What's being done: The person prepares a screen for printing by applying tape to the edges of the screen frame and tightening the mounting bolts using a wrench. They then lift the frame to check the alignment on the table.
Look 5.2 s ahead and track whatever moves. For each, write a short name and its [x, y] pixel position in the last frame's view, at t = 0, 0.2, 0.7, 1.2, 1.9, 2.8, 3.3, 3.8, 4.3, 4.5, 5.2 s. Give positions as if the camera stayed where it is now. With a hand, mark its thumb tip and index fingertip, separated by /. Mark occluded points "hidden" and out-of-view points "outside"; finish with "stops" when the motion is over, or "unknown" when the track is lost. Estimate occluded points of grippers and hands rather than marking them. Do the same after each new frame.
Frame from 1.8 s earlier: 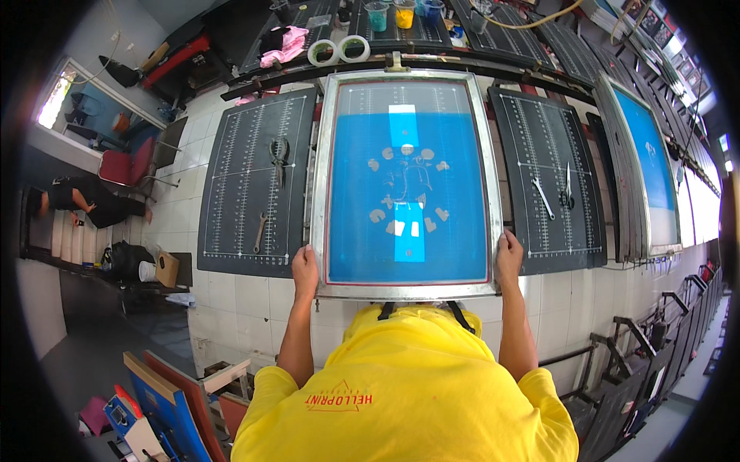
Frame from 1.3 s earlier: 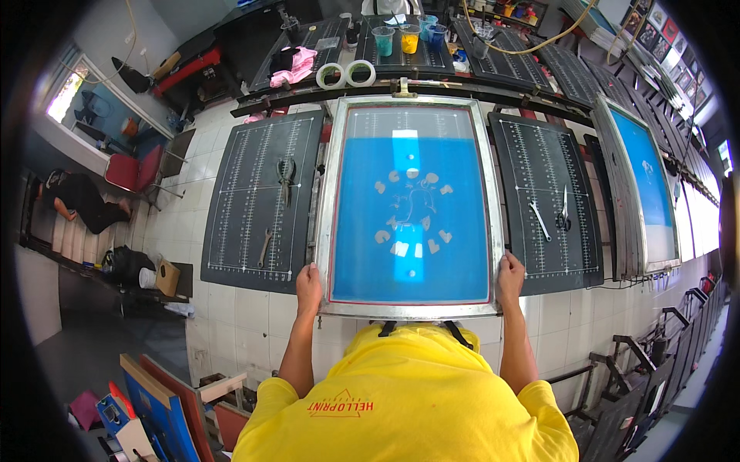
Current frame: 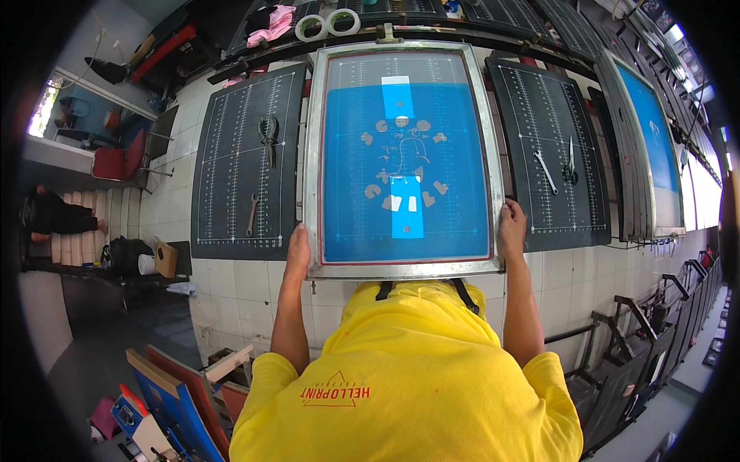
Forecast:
right hand: [506, 205]/[503, 200] [506, 207]/[503, 201] [509, 207]/[507, 201] [506, 206]/[503, 201] [509, 223]/[505, 221] [509, 215]/[503, 219] stops

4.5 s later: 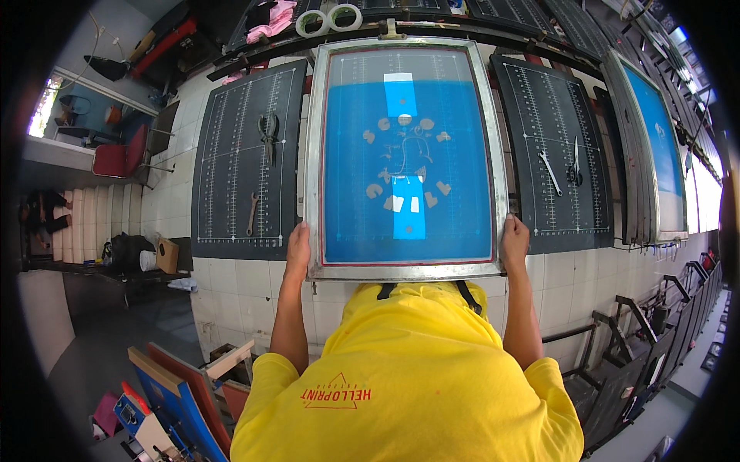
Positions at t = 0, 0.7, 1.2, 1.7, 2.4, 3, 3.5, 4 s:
right hand: [510, 215]/[505, 224] [510, 215]/[504, 221] [511, 214]/[505, 226] [510, 214]/[507, 228] [510, 214]/[504, 225] [510, 214]/[505, 228] [508, 213]/[501, 220] [506, 199]/[501, 211]

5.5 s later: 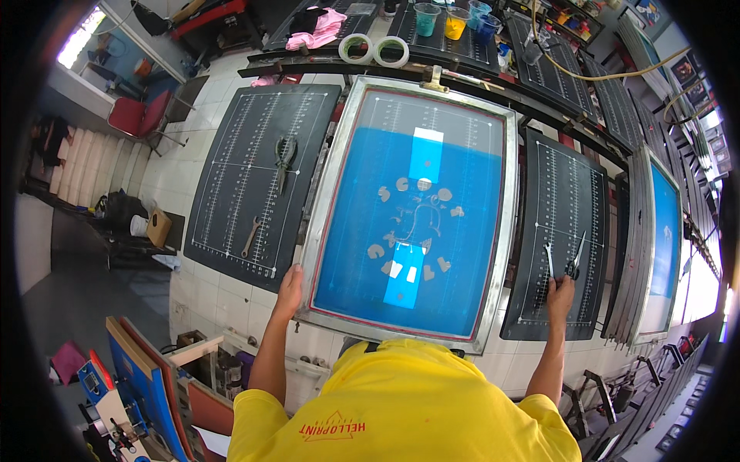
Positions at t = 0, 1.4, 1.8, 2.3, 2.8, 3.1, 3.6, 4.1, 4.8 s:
aluminium screen frame with blue mesh: [413, 211] [420, 200] [418, 197] [418, 199] stops
shiny silver wrench: [550, 263] [386, 63] [366, 64] [372, 65] [379, 67] [386, 71] [374, 63] [367, 66] [381, 68]
left hand: [294, 266]/[300, 265] [303, 282]/[308, 282] [304, 280]/[310, 280] [305, 283]/[310, 284] stops
right hand: [552, 279]/[559, 282] [390, 56]/[391, 55] [372, 55]/[374, 54] [348, 58]/[351, 58] [390, 60]/[393, 59] [400, 69]/[403, 68] [379, 52]/[380, 52] [370, 57]/[374, 57] [390, 65]/[399, 65]

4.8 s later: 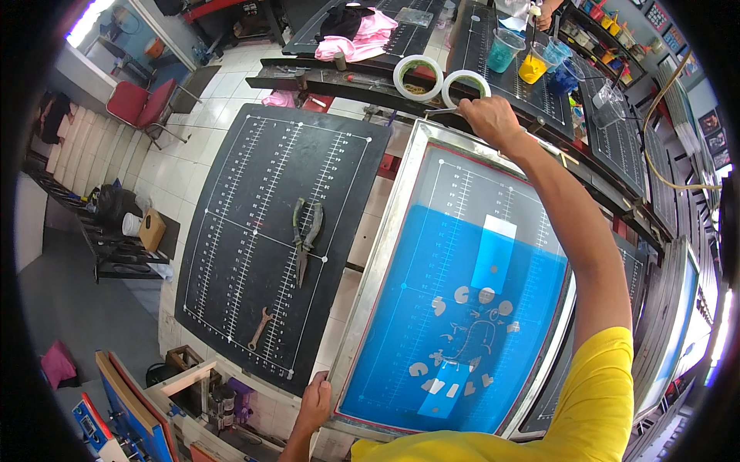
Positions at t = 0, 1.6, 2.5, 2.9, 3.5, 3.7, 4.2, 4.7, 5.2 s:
aluminium screen frame with blue mesh: [467, 293] [438, 286] [447, 293] [448, 293] [450, 293] [449, 295] [460, 299] stops
shiny silver wrench: [447, 111] [534, 377] [541, 379] [544, 372] [547, 365] [554, 352] [579, 278] [542, 173] [539, 165]
left hand: [326, 381]/[329, 376] [311, 351]/[309, 339] [323, 341]/[317, 325] [325, 345]/[324, 329] [336, 326]/[333, 311] [348, 288]/[343, 273] [437, 181]/[434, 164] [482, 148]/[483, 136] [495, 166]/[495, 147]
right hand: [461, 111]/[471, 111] [529, 378]/[526, 367] [537, 375]/[527, 374] [539, 370]/[528, 372] [543, 364]/[538, 356] [553, 357]/[554, 346] [569, 289]/[559, 285] [546, 177]/[528, 172] [531, 157]/[520, 152]

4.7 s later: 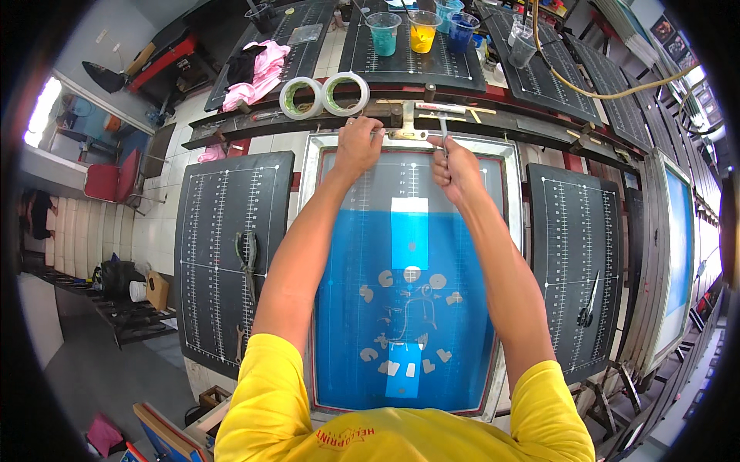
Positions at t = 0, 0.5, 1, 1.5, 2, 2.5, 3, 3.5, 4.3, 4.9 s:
shiny silver wrench: [444, 139] [445, 131] [424, 124] [423, 150] [420, 140] [419, 141] [414, 141] [417, 144] [448, 151] [446, 137]
left hand: [383, 136]/[381, 125] [399, 149]/[395, 130] [401, 148]/[395, 130] [392, 147]/[393, 133] stops
right hand: [448, 141]/[429, 143] [434, 127]/[422, 125] [422, 130]/[408, 134] [435, 149]/[431, 166] [429, 134]/[431, 148] [431, 134]/[433, 150] [424, 143]/[425, 160] [422, 147]/[423, 156] [457, 154]/[455, 167] [453, 134]/[454, 144]

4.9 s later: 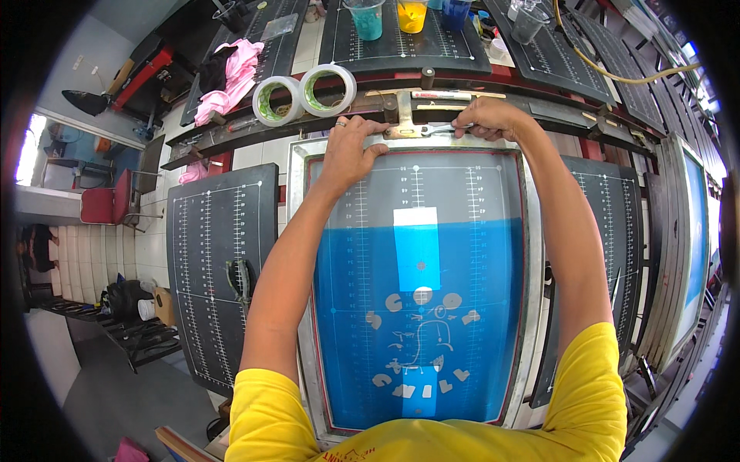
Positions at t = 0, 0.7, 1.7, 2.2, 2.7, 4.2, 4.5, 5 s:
shiny silver wrench: [449, 129] [424, 152] [448, 138] [432, 148] [422, 150] [345, 123] [321, 117] [311, 111]
left hand: [385, 148]/[386, 127] [385, 147]/[386, 128] [383, 148]/[385, 128] [384, 148]/[386, 129] [384, 147]/[385, 127] [295, 137]/[299, 138] [296, 135]/[299, 138] [289, 131]/[298, 134]
right hand: [457, 125]/[459, 137] [423, 155]/[416, 161] [453, 138]/[454, 152] [437, 152]/[431, 158] [422, 153]/[411, 156] [348, 136]/[350, 137] [316, 126]/[324, 122] [308, 119]/[312, 122]

